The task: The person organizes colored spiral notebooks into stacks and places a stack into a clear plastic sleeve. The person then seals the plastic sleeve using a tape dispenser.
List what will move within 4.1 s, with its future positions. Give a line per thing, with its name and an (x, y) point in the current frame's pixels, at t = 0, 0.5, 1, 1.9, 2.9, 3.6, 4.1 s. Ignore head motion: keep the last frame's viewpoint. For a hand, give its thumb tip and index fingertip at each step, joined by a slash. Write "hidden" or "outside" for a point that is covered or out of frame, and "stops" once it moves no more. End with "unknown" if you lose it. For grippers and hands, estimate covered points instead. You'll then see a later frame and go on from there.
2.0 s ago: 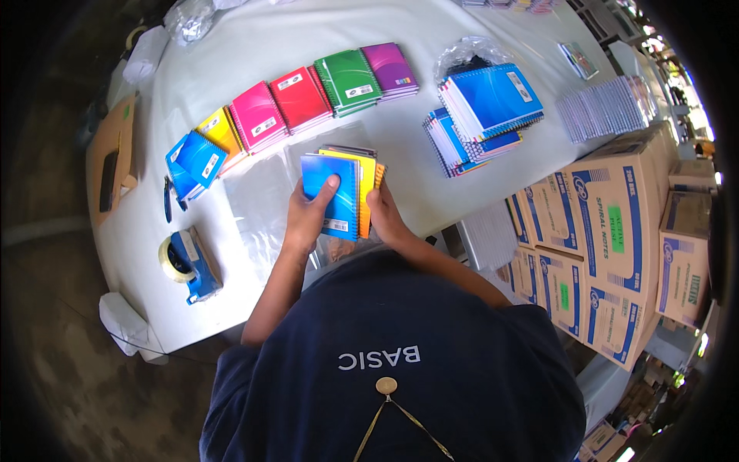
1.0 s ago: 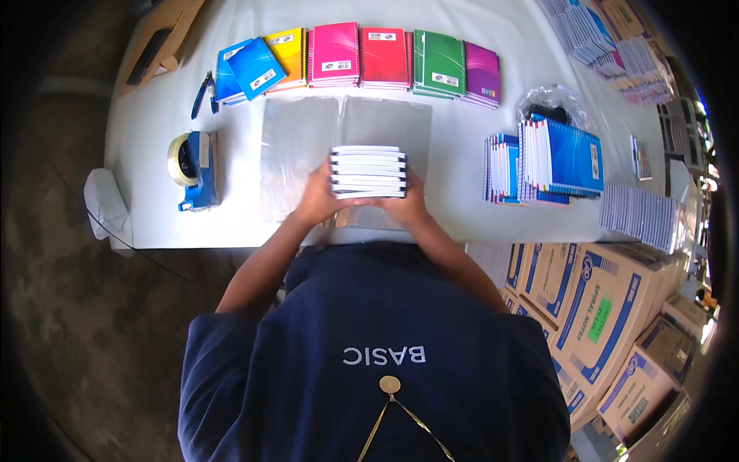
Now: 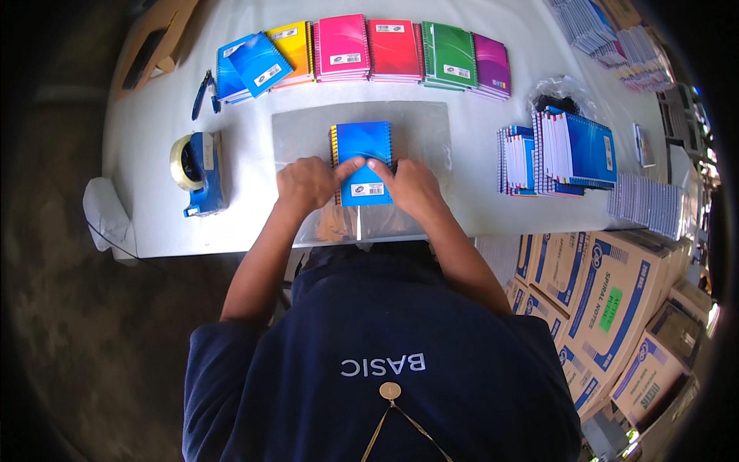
left hand: (360, 165)/(317, 168) (335, 165)/(319, 136) (303, 176)/(279, 160) (295, 170)/(269, 159) (321, 209)/(351, 220) (343, 190)/(337, 194) (351, 190)/(338, 137)
right hand: (375, 161)/(392, 163) (390, 161)/(400, 139) (426, 168)/(434, 154) (422, 155)/(424, 158) (431, 208)/(424, 220) (387, 174)/(392, 176) (353, 189)/(360, 188)

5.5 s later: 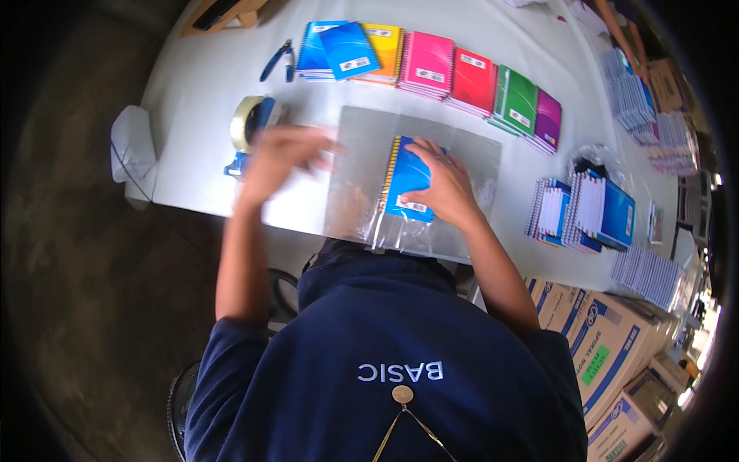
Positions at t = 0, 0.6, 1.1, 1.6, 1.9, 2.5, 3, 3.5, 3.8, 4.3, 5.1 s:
stack of spiral notebooks with blue cover: (412, 178) (424, 162) (436, 151) (442, 152) (437, 152) (434, 153) (439, 146) (424, 156) (423, 142) (419, 149) (417, 145)
clear plastic sleeve: (410, 191) (423, 162) (436, 151) (441, 152) (436, 151) (432, 158) (438, 150) (424, 159) (417, 143) stops
left hand: (311, 139)/(318, 145) (408, 165)/(395, 128) (446, 180)/(441, 141) (448, 138)/(453, 120) (419, 171)/(435, 158) (224, 170)/(237, 173) (430, 140)/(426, 162) (408, 184)/(392, 191) (409, 179)/(399, 150) (341, 111)/(337, 65) (386, 159)/(358, 109)
right hand: (408, 199)/(415, 147) (429, 172)/(457, 140) (446, 150)/(474, 128) (431, 170)/(430, 147) (439, 167)/(466, 145) (442, 166)/(454, 150) (434, 167)/(448, 152) (431, 171)/(434, 129) (441, 167)/(464, 110) (456, 172)/(494, 119) (402, 162)/(446, 124)

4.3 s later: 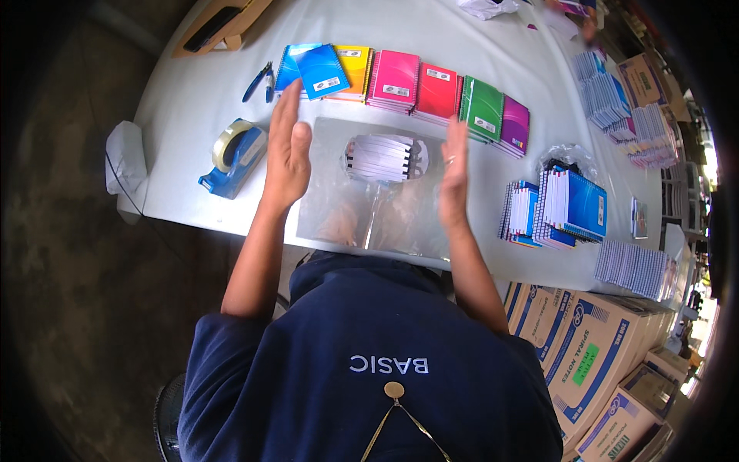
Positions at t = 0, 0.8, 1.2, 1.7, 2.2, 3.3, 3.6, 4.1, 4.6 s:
left hand: (305, 125)/(305, 86) (350, 169)/(327, 126) (379, 180)/(374, 157) (384, 134)/(371, 93) (368, 177)/(378, 167) (197, 174)/(214, 179) (198, 210)/(212, 213) (300, 139)/(311, 163) (365, 174)/(354, 187)
right hand: (417, 176)/(454, 125) (369, 172)/(410, 134) (392, 147)/(408, 128) (377, 178)/(374, 153) (389, 167)/(393, 144) (391, 165)/(390, 150) (391, 164)/(392, 149) (384, 168)/(385, 150) (382, 180)/(368, 153)

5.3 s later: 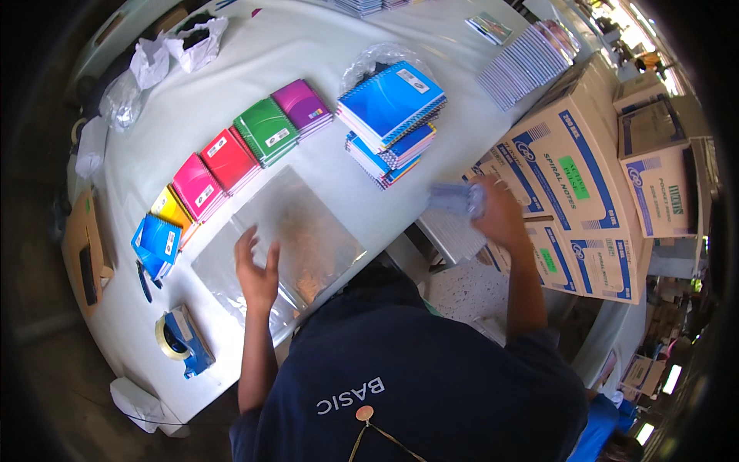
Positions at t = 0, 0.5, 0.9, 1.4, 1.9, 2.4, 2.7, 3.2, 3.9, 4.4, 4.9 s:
stack of spiral notebooks with blue cover: (457, 200) (472, 129) stops
stack of spiral notebooks with blue cover: (390, 104) (387, 109) (313, 253) (260, 253) (257, 255) (263, 253) stops
clear plastic sleeve: (457, 200) (472, 129) stops
left hand: (276, 242)/(254, 225) (357, 123)/(348, 120) (312, 294)/(257, 244) (274, 274)/(261, 264) (238, 259)/(216, 251) (232, 287)/(211, 289) (238, 289)/(215, 293) stops
right hand: (471, 215)/(473, 180) (468, 165)/(477, 147) (324, 282)/(315, 229) (277, 269)/(278, 238) (270, 238)/(272, 211) (316, 215)/(315, 199) (317, 213)/(312, 203) (316, 197)/(314, 189) (317, 218)/(308, 200) (315, 204)/(320, 201) (313, 202)/(315, 202)

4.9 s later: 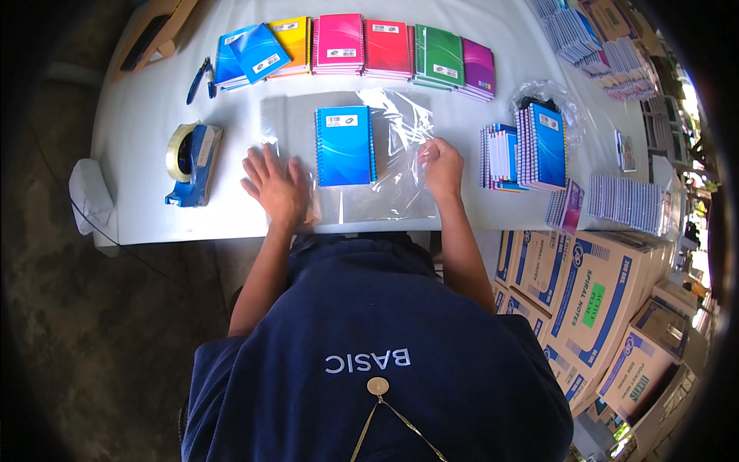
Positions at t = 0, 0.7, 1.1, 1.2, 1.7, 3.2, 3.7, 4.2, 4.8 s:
left hand: (294, 161)/(265, 145) (288, 166)/(259, 153) (320, 192)/(354, 215) (310, 186)/(337, 203) (295, 167)/(296, 174) (330, 157)/(330, 121) (358, 255)/(365, 209) (203, 186)/(196, 180) (181, 182)/(185, 184)
right hand: (423, 145)/(423, 146) (413, 154)/(406, 158) (412, 188)/(405, 194) (409, 192)/(398, 199) (401, 154)/(401, 157) (336, 161)/(345, 163) (343, 163)/(350, 168) (345, 169)/(337, 131) (344, 170)/(337, 120)

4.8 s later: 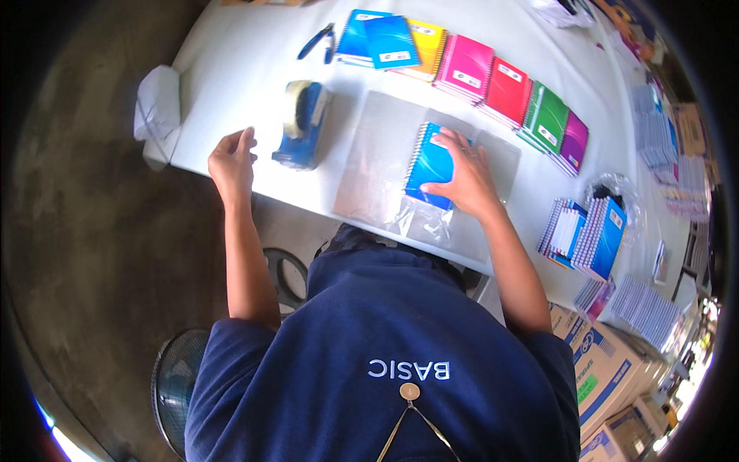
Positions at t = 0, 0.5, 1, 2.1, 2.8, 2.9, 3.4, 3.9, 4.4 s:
stack of spiral notebooks with blue cover: (436, 166) (427, 162) (449, 138) (445, 140) (443, 140) (450, 140) (438, 141) (428, 126) (465, 135)
clear plastic sleeve: (434, 174) (425, 172) (450, 139) (447, 140) (441, 143) (448, 143) (438, 141) (429, 126) (465, 135)
left hand: (265, 133)/(267, 137) (414, 153)/(392, 124) (436, 139)/(427, 113) (431, 163)/(446, 151) (259, 181)/(263, 178) (253, 150)/(256, 153) (430, 155)/(416, 177) (418, 157)/(403, 120) (407, 87)/(401, 57)
right hand: (428, 187)/(439, 138) (424, 178)/(473, 130) (461, 133)/(473, 118) (448, 156)/(468, 131) (450, 155)/(459, 138) (450, 156)/(459, 137) (445, 164)/(440, 135) (447, 168)/(471, 117) (531, 122)/(537, 100)

